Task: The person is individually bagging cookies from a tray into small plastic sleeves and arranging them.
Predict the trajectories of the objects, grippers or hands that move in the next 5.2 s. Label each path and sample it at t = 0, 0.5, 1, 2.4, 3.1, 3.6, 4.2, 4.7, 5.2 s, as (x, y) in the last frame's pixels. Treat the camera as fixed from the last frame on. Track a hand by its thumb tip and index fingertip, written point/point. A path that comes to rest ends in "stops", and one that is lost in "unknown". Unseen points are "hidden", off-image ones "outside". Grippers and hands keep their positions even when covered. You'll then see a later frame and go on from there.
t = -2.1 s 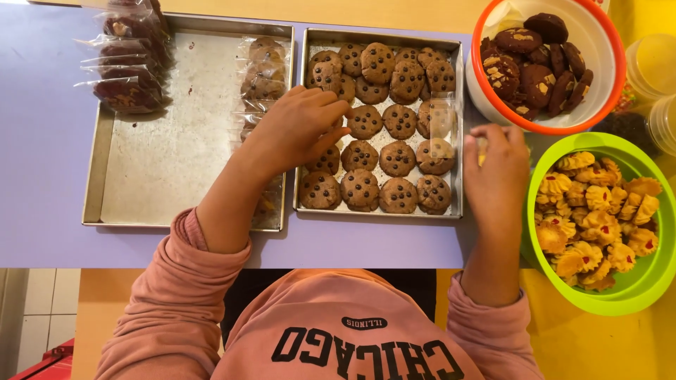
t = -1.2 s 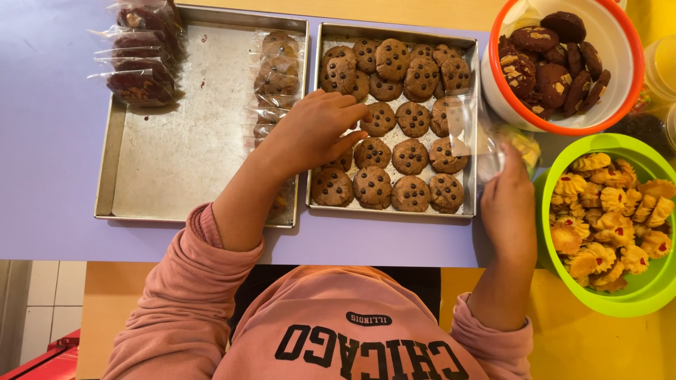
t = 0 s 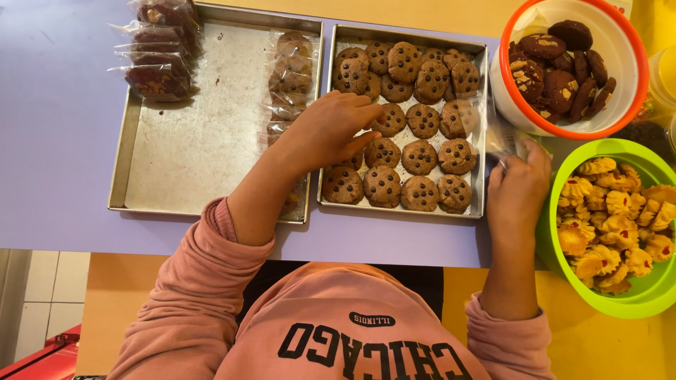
small clear plastic sleeve: hidden hidden hidden hidden (529, 132) (440, 102) (390, 105) (396, 94) (389, 102)
pack of clear plastic sleeves: (507, 142) (514, 144) (525, 154) (502, 144) (510, 153) stops
left hand: (378, 135)/(372, 127) (376, 140)/(374, 126) (375, 138)/(377, 126) (374, 140)/(377, 125) (387, 138)/(383, 127) (406, 169)/(394, 139) (380, 101)/(378, 100) (382, 83)/(390, 84) (379, 87)/(385, 83)
right hand: (501, 168)/(504, 162) (526, 164)/(524, 167) (561, 168)/(558, 165) (504, 159)/(514, 132) (533, 140)/(545, 140) (455, 114)/(466, 111) (396, 102)/(422, 74) (405, 90)/(408, 91) (400, 93)/(405, 88)

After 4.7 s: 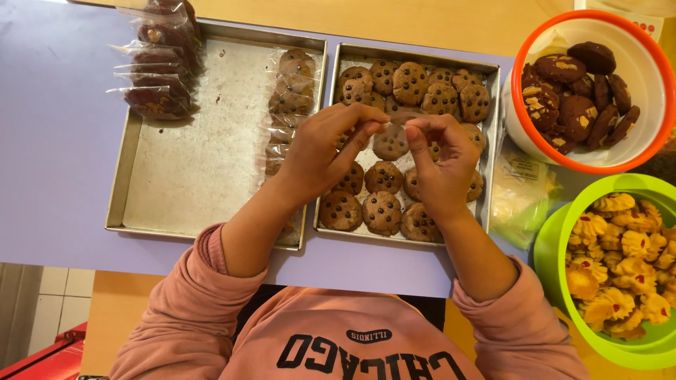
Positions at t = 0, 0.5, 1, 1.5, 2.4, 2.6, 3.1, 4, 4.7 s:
dark chocolate cookie with nut pieces: hidden hidden hidden hidden hidden hidden hidden (610, 78) (434, 122)
small clear plastic sleeve: (395, 131) (388, 138) (387, 140) (389, 143) (380, 142) (381, 140) (385, 138) (378, 113) (388, 129)
left hand: (379, 122)/(389, 122) (377, 125)/(383, 121) (380, 134)/(386, 113) (373, 130)/(381, 131) (374, 135)/(373, 128) (374, 135)/(373, 129) (376, 134)/(372, 131) (359, 115)/(359, 108) (372, 121)/(377, 142)
right hand: (405, 125)/(409, 125) (400, 128)/(406, 122) (391, 130)/(391, 129) (425, 112)/(436, 105) (572, 93)/(576, 83) (586, 95)/(564, 79) (608, 84)/(600, 88) (630, 91)/outside (448, 126)/(483, 96)

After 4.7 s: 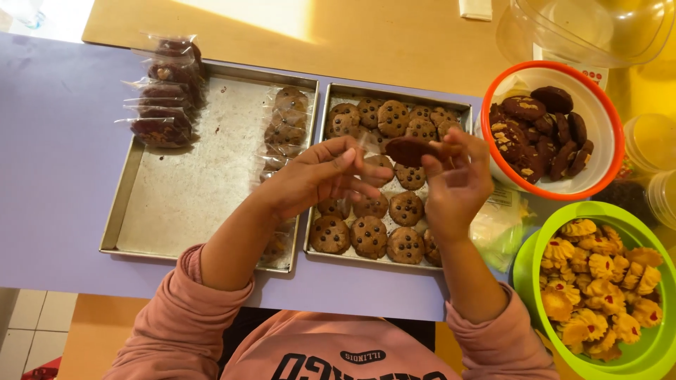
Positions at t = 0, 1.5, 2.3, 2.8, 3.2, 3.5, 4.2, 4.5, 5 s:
dark chocolate cookie with nut pieces: (412, 151) (368, 163) (401, 155) (415, 154) (415, 156) (414, 156) (382, 186) (374, 183) (390, 168)
small clear plastic sleeve: (370, 156) (365, 158) (362, 159) (356, 171) (365, 170) (364, 171) (365, 184) (360, 186) (356, 176)
left hand: (355, 149)/(360, 167) (355, 145)/(364, 152) (352, 149)/(352, 134) (351, 141)/(356, 159) (357, 158)/(365, 149) (357, 152)/(355, 166) (360, 156)/(349, 173) (361, 153)/(351, 175) (358, 154)/(357, 173)
right hand: (424, 155)/(453, 130) (381, 172)/(393, 144) (414, 155)/(430, 139) (430, 152)/(447, 140) (430, 156)/(449, 141) (429, 157)/(448, 139) (390, 186)/(405, 148) (382, 183)/(400, 147) (402, 168)/(417, 141)

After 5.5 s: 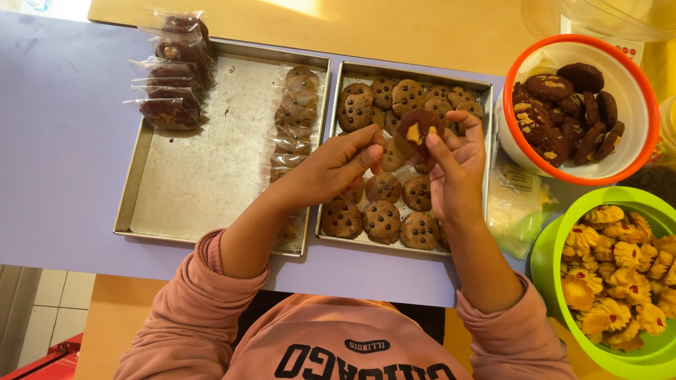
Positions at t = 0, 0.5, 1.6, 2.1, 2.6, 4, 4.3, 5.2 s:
dark chocolate cookie with nut pieces: (419, 133) (400, 154) (386, 164) (385, 168) (385, 173) (369, 164) (383, 153) (369, 152)
small clear plastic sleeve: (389, 158) (385, 168) (380, 175) (382, 175) (385, 173) (372, 160) (385, 150) (372, 149)
left hand: (382, 146)/(382, 169) (380, 146)/(372, 152) (385, 178)/(386, 132) (385, 178)/(386, 129) (389, 177)/(391, 131) (372, 128)/(373, 131) (375, 135)/(377, 136) (368, 121)/(369, 124)
right hand: (433, 133)/(452, 116) (406, 149)/(429, 118) (387, 162)/(396, 140) (400, 153)/(390, 142) (418, 153)/(384, 136) (399, 153)/(404, 153) (410, 151)/(415, 151) (396, 157)/(396, 148)

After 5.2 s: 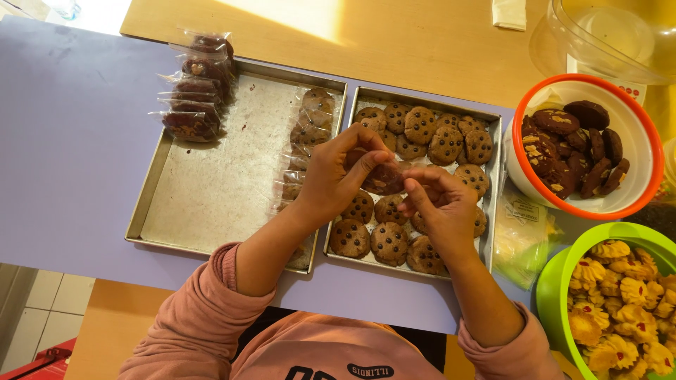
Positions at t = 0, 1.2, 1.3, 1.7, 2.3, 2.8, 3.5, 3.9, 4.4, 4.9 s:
dark chocolate cookie with nut pieces: (382, 176) (401, 167) (404, 164) (409, 163) (405, 169) (407, 175) (395, 172) (188, 141) (186, 137) (183, 131)
small clear plastic sleeve: (386, 174) (403, 167) (406, 164) (409, 166) (407, 170) (410, 175) (398, 172) (191, 139) (188, 135) (185, 129)
left hand: (385, 148)/(385, 151) (393, 158)/(387, 162) (397, 161)/(387, 165) (395, 163)/(383, 177) (384, 173)/(407, 166) (396, 172)/(424, 159) (386, 171)/(387, 170) (193, 150)/(182, 136) (189, 146)/(173, 126) (173, 136)/(154, 115)
right hand: (407, 182)/(407, 173) (430, 170)/(425, 172) (432, 170)/(425, 173) (435, 174)/(434, 191) (427, 176)/(431, 194) (428, 176)/(430, 192) (440, 177)/(444, 170) (434, 177)/(444, 166) stops

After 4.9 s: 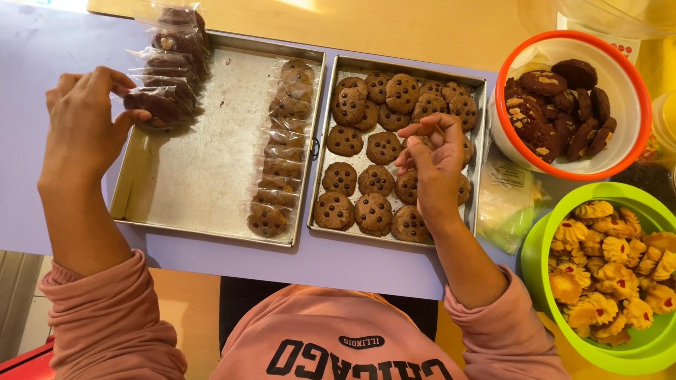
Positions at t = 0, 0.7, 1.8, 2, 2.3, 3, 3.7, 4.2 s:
small clear plastic sleeve: hidden hidden hidden (527, 90) (460, 129) (373, 169) (366, 126) (374, 117)
small clear plastic sleeve: hidden hidden hidden hidden (509, 102) (436, 108) (503, 181) hidden
left hand: (147, 112)/(124, 91) (172, 114)/(131, 66) (365, 150)/(354, 150) (365, 151)/(358, 148) (377, 178)/(373, 143) (374, 159)/(374, 158) (354, 132)/(359, 105) (356, 126)/(349, 127)
right hand: (413, 138)/(424, 129) (414, 136)/(427, 122) (492, 149)/(490, 151) (515, 125)/(513, 131) (492, 139)/(491, 122) (455, 142)/(458, 143) (478, 200)/(492, 191) (601, 113)/(627, 101)

